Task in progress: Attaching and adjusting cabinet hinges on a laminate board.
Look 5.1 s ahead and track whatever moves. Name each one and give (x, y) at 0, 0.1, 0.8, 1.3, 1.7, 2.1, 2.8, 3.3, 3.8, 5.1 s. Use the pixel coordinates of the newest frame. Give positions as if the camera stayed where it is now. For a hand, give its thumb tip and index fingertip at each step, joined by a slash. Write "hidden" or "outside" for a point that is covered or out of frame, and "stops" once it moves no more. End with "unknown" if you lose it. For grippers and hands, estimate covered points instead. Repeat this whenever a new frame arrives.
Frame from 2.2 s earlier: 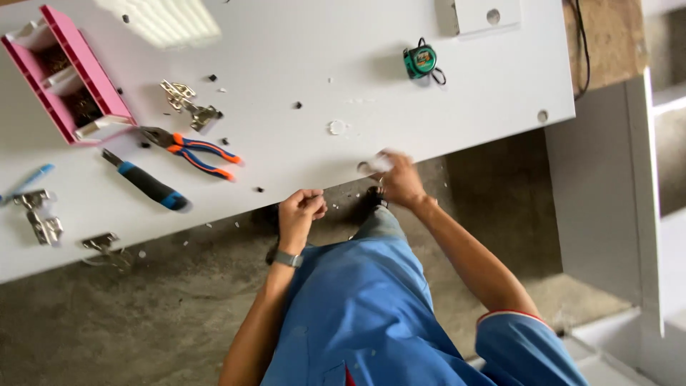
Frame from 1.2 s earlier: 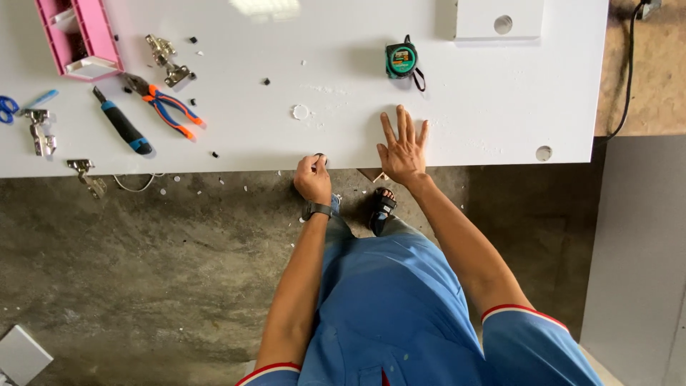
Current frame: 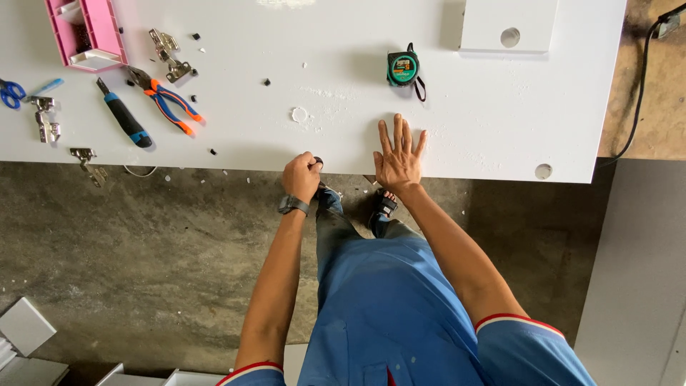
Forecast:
orange and blue pliers: (163, 98) (163, 98) (163, 98) (163, 98) (163, 98) (165, 85) (270, 152) (275, 164) (279, 162) (368, 101)
left hand: (320, 162)/(313, 165) (320, 162)/(315, 165) (322, 166)/(317, 168) (323, 174)/(317, 167) (298, 232)/(291, 219) (248, 261)/(247, 251) (278, 141)/(289, 145) (272, 139)/(283, 147) (268, 140)/(275, 145) (316, 164)/(319, 174)
right hand: (376, 153)/(382, 120) (363, 168)/(379, 124) (359, 182)/(368, 127) (357, 181)/(368, 127) (282, 155)/(288, 112) (191, 117)/(179, 64) (319, 166)/(290, 141) (308, 170)/(293, 157) (303, 172)/(311, 163) (368, 137)/(384, 96)

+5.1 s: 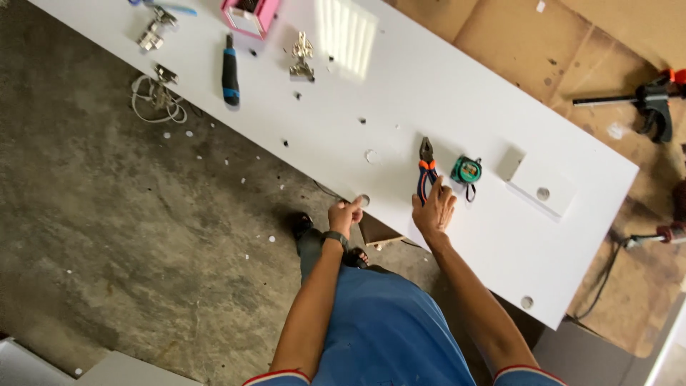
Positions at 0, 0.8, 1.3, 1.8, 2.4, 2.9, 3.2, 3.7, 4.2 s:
orange and blue pliers: (428, 172) (424, 171) (424, 171) (413, 169) (358, 145) (351, 174) (333, 178) (345, 167) (347, 164)
small black plastic piece: hidden hidden hidden hidden hidden (323, 151) (294, 147) (287, 132) (314, 131)
left hand: (358, 196)/(355, 206) (255, 26)/(259, 22) (261, 30)/(264, 27) (228, 25)/(231, 27) (337, 147)/(344, 153) (317, 142)/(325, 137) (285, 146)/(296, 142) (280, 130)/(288, 122) (316, 139)/(311, 128)
right hand: (414, 196)/(442, 174) (311, 91)/(307, 59) (382, 152)/(407, 138) (398, 182)/(415, 186) (354, 162)/(344, 163) (374, 211)/(372, 196) (352, 209)/(356, 202) (364, 216)/(334, 173) (363, 218)/(355, 169)

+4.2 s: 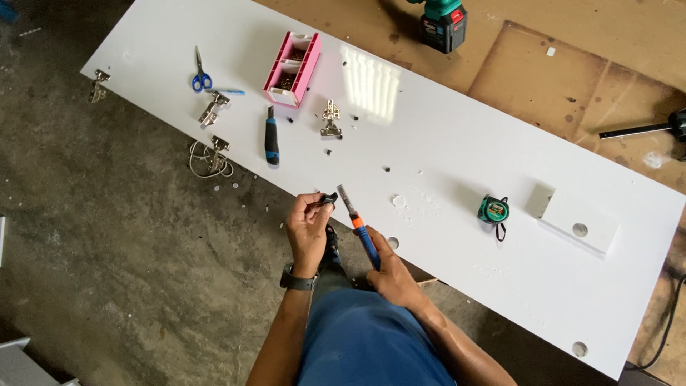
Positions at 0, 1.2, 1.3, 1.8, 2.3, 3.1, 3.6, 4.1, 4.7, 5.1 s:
orange and blue pliers: (359, 226) (330, 243) (322, 243) (285, 239) (265, 237) (274, 244) (264, 239) (260, 253) (260, 234) (259, 237)
small black plastic piece: (328, 198) (309, 226) (301, 226) (255, 223) (237, 218) (221, 213) (228, 215) (220, 215) (236, 214) (235, 214)
left hand: (330, 206)/(325, 196) (307, 227)/(307, 226) (298, 228)/(298, 227) (256, 226)/(257, 216) (232, 220)/(237, 213) (216, 215)/(220, 205) (219, 214)/(235, 214) (209, 210)/(228, 213) (226, 215)/(235, 214) (229, 215)/(234, 215)
right hand: (374, 278)/(367, 231) (350, 284)/(342, 231) (341, 284)/(335, 232) (306, 279)/(293, 228) (264, 273)/(267, 247) (279, 283)/(269, 258) (272, 282)/(265, 252) (277, 294)/(254, 260) (263, 266)/(269, 228) (271, 276)/(270, 228)

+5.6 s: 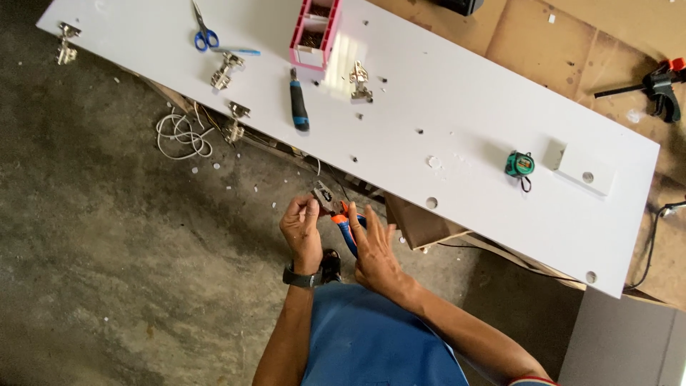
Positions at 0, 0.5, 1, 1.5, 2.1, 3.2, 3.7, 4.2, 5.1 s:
orange and blue pliers: (340, 218) (392, 243) (430, 261) (482, 240) (471, 240) (352, 155) stops
black and blue utility knife: (298, 102) (298, 102) (298, 102) (298, 102) (298, 102) (298, 102) (362, 123) stops
small black plastic piece: (318, 199) (371, 230) (404, 248) (419, 259) (429, 257) (294, 166) (326, 153) (337, 148) (332, 146)
left hand: (313, 201)/(317, 201) (372, 228)/(373, 223) (409, 251)/(407, 245) (412, 260)/(418, 251) (420, 258)/(428, 251) (291, 163)/(295, 160) (325, 146)/(327, 149) (340, 141)/(339, 142) (336, 143)/(337, 142)
right hand: (369, 256)/(354, 206) (410, 279)/(402, 228) (445, 291)/(436, 246) (491, 288)/(468, 242) (476, 276)/(464, 242) (315, 167)/(331, 139) (362, 170)/(357, 171) (351, 175)/(358, 161) (347, 176)/(354, 161)

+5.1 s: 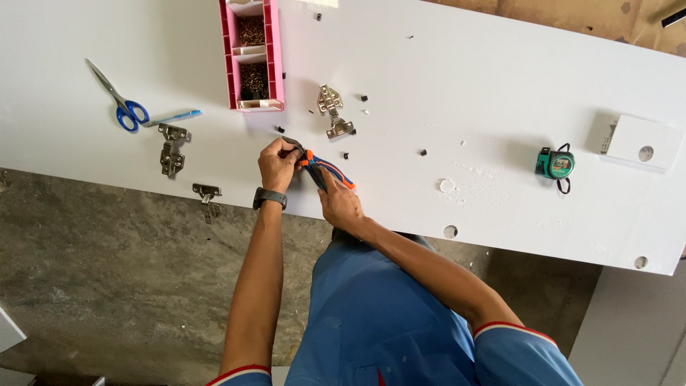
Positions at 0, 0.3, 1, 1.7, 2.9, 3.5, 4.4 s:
black and blue utility knife: (316, 175) (316, 176) (316, 175) (314, 176) (315, 176) (313, 175) (330, 170)
right hand: (320, 192)/(326, 166) (323, 195)/(327, 168) (322, 201)/(326, 171) (318, 192)/(323, 162) (316, 194)/(322, 164) (316, 198)/(321, 166) (335, 189)/(340, 158)

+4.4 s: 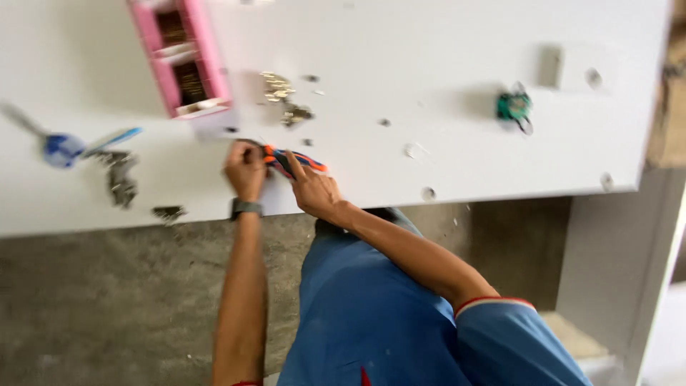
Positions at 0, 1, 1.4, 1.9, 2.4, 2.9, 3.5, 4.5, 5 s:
orange and blue pliers: (287, 159) (287, 159) (287, 159) (287, 159) (287, 159) (287, 159) (287, 159) (287, 159) (253, 168)
black and blue utility knife: (284, 163) (461, 102) stops
left hand: (254, 143)/(256, 148) (401, 195)/(396, 190) (400, 190)/(400, 188) (388, 190)/(390, 185) (391, 181)/(389, 174) (391, 180)/(391, 177) (393, 183)/(362, 171) (384, 194)/(372, 168) (384, 243)/(377, 219)
right hand: (298, 181)/(294, 148) (477, 142)/(482, 117) (481, 142)/(486, 117) (483, 143)/(488, 116) (480, 140)/(481, 115) (482, 140)/(485, 115) (481, 139)/(484, 114) (461, 145)/(468, 126) (266, 205)/(254, 159)

